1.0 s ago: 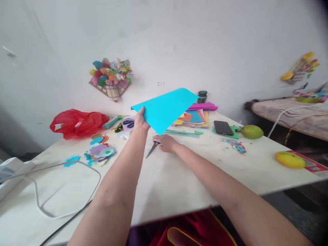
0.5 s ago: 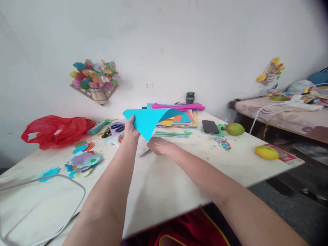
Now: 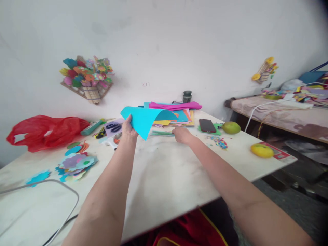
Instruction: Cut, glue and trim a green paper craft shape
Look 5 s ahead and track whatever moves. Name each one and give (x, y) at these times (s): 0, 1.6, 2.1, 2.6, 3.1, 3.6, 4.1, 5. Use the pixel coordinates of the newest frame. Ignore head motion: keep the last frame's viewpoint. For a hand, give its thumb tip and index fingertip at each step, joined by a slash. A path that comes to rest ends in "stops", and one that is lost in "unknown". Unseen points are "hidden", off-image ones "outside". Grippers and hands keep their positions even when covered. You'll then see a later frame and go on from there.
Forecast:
turquoise paper sheet: (145, 119) (148, 121) (149, 124) (152, 130) (155, 141) stops
bunch of green paper strips: (164, 133) (179, 127) (180, 128) (191, 132) stops
pile of colorful paper flower cutouts: (76, 165) (76, 165) (76, 165) (76, 165) (76, 165) (69, 169) (53, 172) (58, 174)
white power cable: (78, 197) (78, 197) (78, 197) (78, 197) (78, 197) (38, 219) outside outside
left hand: (130, 114)/(134, 112) (134, 115)/(137, 113) (134, 118)/(137, 115) (138, 123)/(141, 122) (117, 130)/(120, 136) (100, 155)/(101, 157) (84, 163)/(87, 166) (112, 147)/(106, 146)
right hand: (177, 136)/(172, 135) (187, 131)/(187, 130) (188, 132)/(187, 130) (167, 121)/(163, 122) (166, 134)/(164, 131) (166, 135)/(164, 133) stops

